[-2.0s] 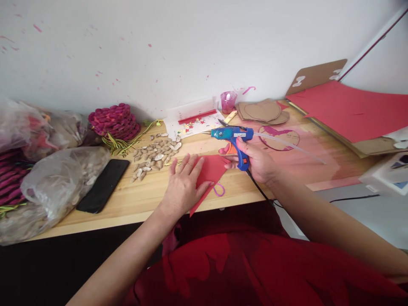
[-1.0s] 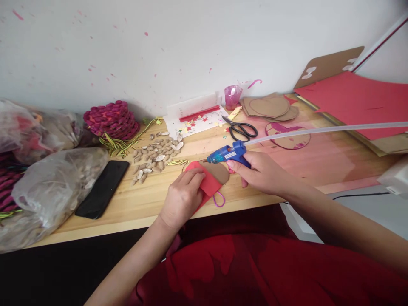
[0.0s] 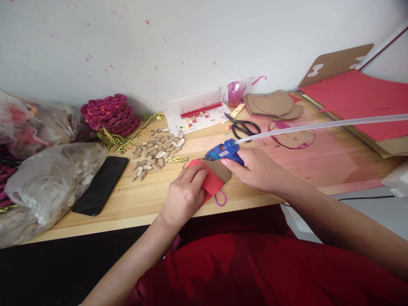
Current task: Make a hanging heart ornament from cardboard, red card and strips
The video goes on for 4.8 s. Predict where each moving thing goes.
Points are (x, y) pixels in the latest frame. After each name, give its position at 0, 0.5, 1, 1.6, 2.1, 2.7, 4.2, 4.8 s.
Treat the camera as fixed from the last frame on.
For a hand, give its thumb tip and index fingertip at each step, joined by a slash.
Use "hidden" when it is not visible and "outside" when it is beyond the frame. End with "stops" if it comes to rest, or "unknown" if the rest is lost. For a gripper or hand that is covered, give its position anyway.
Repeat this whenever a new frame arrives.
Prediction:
blue hot glue gun: (227, 152) (231, 155) (241, 162) (254, 173) (257, 175) (282, 168) (274, 164) (254, 147)
left hand: (197, 182)/(209, 174) (195, 181)/(209, 174) (195, 181)/(208, 172) (197, 180)/(209, 172) (204, 176)/(208, 162) (214, 187)/(211, 165) (211, 183)/(218, 165) (220, 199)/(232, 186)
right hand: (223, 160)/(226, 165) (230, 163)/(238, 171) (241, 171)/(249, 178) (253, 182)/(265, 190) (258, 185)/(265, 191) (275, 177)/(276, 195) (271, 169)/(264, 181) (249, 149)/(241, 152)

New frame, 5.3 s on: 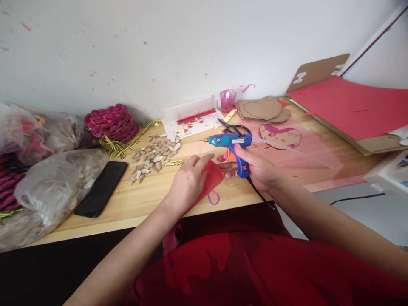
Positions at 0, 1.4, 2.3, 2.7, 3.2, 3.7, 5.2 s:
blue hot glue gun: (235, 144) (222, 153) (229, 154) (233, 155) (238, 157) (242, 159) (250, 169)
left hand: (204, 170)/(213, 161) (203, 178)/(208, 176) stops
right hand: (230, 145)/(223, 150) (220, 161)/(223, 166) (227, 161)/(229, 167) (232, 162)/(236, 169) (239, 165)/(243, 171) (242, 168)/(250, 174) (250, 177)/(258, 184)

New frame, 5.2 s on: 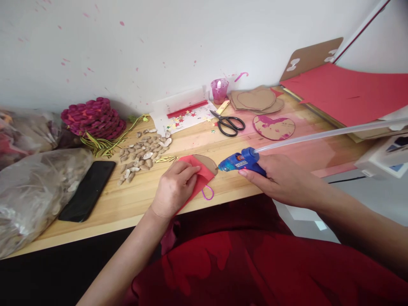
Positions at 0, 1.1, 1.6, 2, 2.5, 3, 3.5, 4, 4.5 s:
blue hot glue gun: (244, 162) (234, 158) (225, 156) (227, 152) (249, 148) (253, 147) stops
left hand: (194, 172)/(200, 170) (192, 172)/(199, 170) (193, 171)/(199, 167) (194, 171)/(198, 164) (207, 184)/(205, 161) (222, 196)/(217, 164) (208, 180)/(208, 157) (208, 176)/(204, 157) (211, 179)/(215, 162)
right hand: (244, 170)/(253, 176) (234, 167)/(243, 174) (226, 163)/(233, 168) (229, 160)/(235, 165) (243, 151)/(240, 167) (247, 152)/(243, 165) stops

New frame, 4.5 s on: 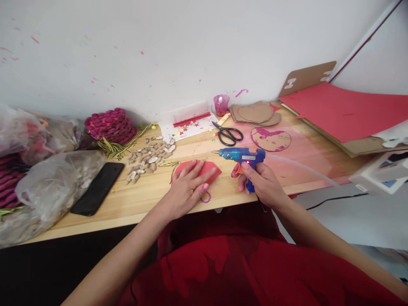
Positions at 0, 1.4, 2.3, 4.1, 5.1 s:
blue hot glue gun: (246, 157) (251, 153) (272, 159) (290, 143) (290, 143)
cardboard heart with red card: (196, 174) (202, 176) (202, 176) (194, 184) (197, 182)
left hand: (207, 184)/(212, 169) (209, 185)/(212, 168) (209, 188)/(216, 175) (181, 187)/(188, 174) (199, 211)/(189, 181)
right hand: (241, 162)/(237, 173) (244, 167)/(242, 165) (261, 173)/(259, 170) (292, 149)/(302, 151) (203, 197)/(218, 162)

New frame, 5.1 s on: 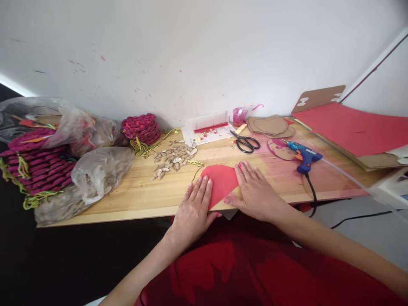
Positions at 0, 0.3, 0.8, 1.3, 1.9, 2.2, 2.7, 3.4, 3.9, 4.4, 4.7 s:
cardboard heart with red card: (218, 183) (219, 183) (218, 183) (211, 144) (210, 132) (206, 135) (185, 124) (185, 123) (190, 124) stops
left hand: (219, 211)/(212, 181) (217, 208)/(211, 183) (212, 210)/(217, 189) (188, 126)/(193, 135) (205, 130)/(205, 130) (207, 133)/(202, 130) (187, 122)/(183, 119) (188, 119)/(182, 118) (191, 122)/(185, 118) (191, 121)/(185, 117) (180, 117)/(186, 119)
right hand: (224, 197)/(237, 167) (213, 209)/(210, 177) (222, 186)/(225, 165) (224, 147)/(221, 154) (218, 137)/(219, 139) (222, 133)/(226, 142) (224, 148)/(221, 151) (216, 171)/(208, 162) (213, 177)/(204, 165) (242, 144)/(244, 145) (246, 135)/(251, 140)

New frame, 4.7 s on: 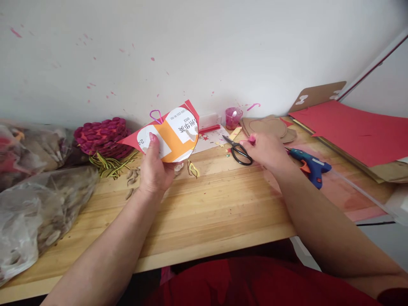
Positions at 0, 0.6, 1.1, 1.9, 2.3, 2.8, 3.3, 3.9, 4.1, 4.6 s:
cardboard heart with red card: (169, 135) (169, 136) (164, 133) (189, 143) (201, 146) (225, 120) (213, 137) (198, 157) (196, 151) (189, 147)
black scissors: (238, 150) (238, 144) (229, 170) (228, 144) (231, 144) (256, 127) (244, 134) (232, 141) (233, 141) (238, 137)
left hand: (152, 129)/(164, 127) (151, 129)/(162, 126) (141, 130)/(157, 124) (172, 137)/(186, 146) (191, 148)/(203, 146) (195, 151)/(215, 155) (181, 140)/(193, 148) (202, 162)/(202, 151) (198, 155)/(198, 146) (194, 151)/(192, 141)
right hand: (243, 142)/(248, 148) (236, 149)/(241, 150) (230, 171)/(240, 175) (214, 147)/(221, 153) (212, 153)/(218, 149) (229, 133)/(238, 126) unknown

